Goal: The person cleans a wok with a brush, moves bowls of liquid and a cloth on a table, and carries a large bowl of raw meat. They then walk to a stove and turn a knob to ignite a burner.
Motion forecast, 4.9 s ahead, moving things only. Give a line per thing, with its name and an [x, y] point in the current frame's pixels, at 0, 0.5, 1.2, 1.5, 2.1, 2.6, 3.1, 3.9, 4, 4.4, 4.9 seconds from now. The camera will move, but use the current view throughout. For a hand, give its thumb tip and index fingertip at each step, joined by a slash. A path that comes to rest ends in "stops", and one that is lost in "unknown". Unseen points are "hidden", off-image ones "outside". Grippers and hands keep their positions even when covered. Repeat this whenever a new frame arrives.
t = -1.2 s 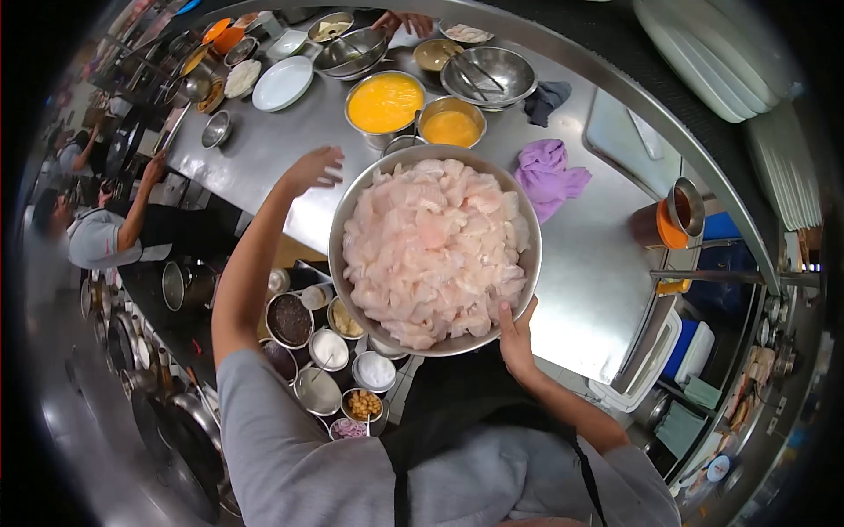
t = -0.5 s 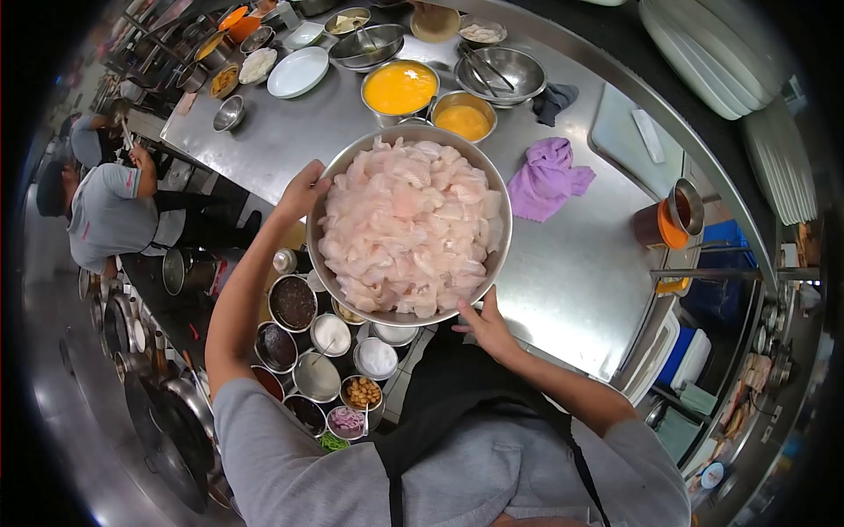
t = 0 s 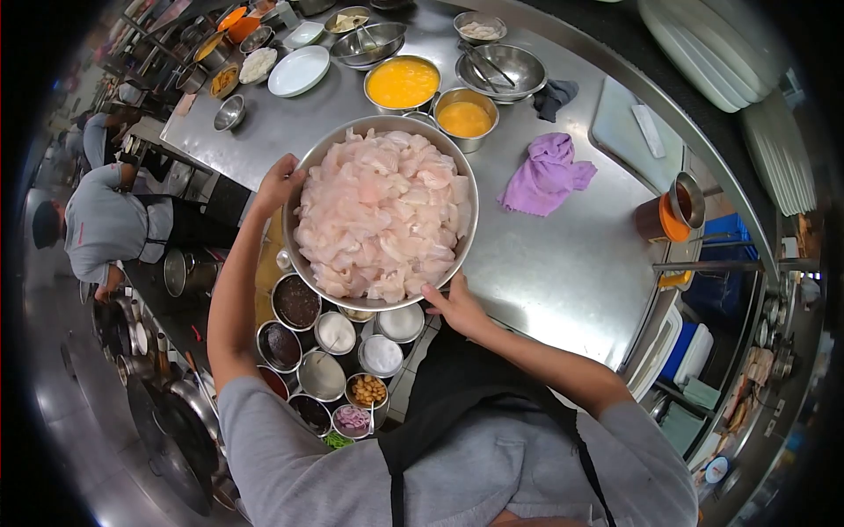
large steel bowl of raw meat: [380, 213] [371, 208] [360, 195] [386, 230] stops
left hand: [303, 172]/[299, 172] [298, 172]/[295, 172] [295, 228]/[276, 226] [474, 339]/[454, 319] [657, 498]/[661, 490] [663, 487]/[662, 484] [730, 447]/[726, 449] [778, 330]/[773, 321] [783, 302]/[778, 293] [786, 231]/[780, 225] [764, 143]/[759, 137]
right hand: [426, 285]/[444, 266] [423, 282]/[437, 264] [437, 232]/[438, 224] [491, 304]/[497, 289] [635, 478]/[635, 473] [678, 478]/[678, 474] [728, 427]/[728, 425] [775, 276]/[773, 272] [762, 242]/[760, 240] [734, 246]/[733, 247] [702, 118]/[703, 119]

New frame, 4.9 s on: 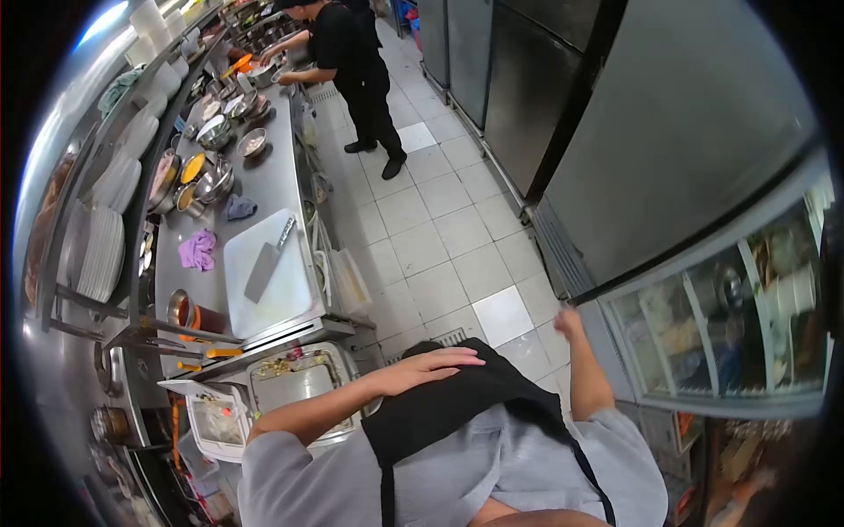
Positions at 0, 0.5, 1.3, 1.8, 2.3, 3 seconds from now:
left hand: [459, 374]/[481, 361] [463, 163]/[478, 156] [447, 33]/[451, 34] [411, 18]/[411, 19] outside outside
right hand: [559, 310]/[559, 313] [490, 163]/[476, 171] [454, 47]/[453, 52] [421, 28]/[422, 31] [407, 34]/[410, 37] [415, 39]/[416, 41]

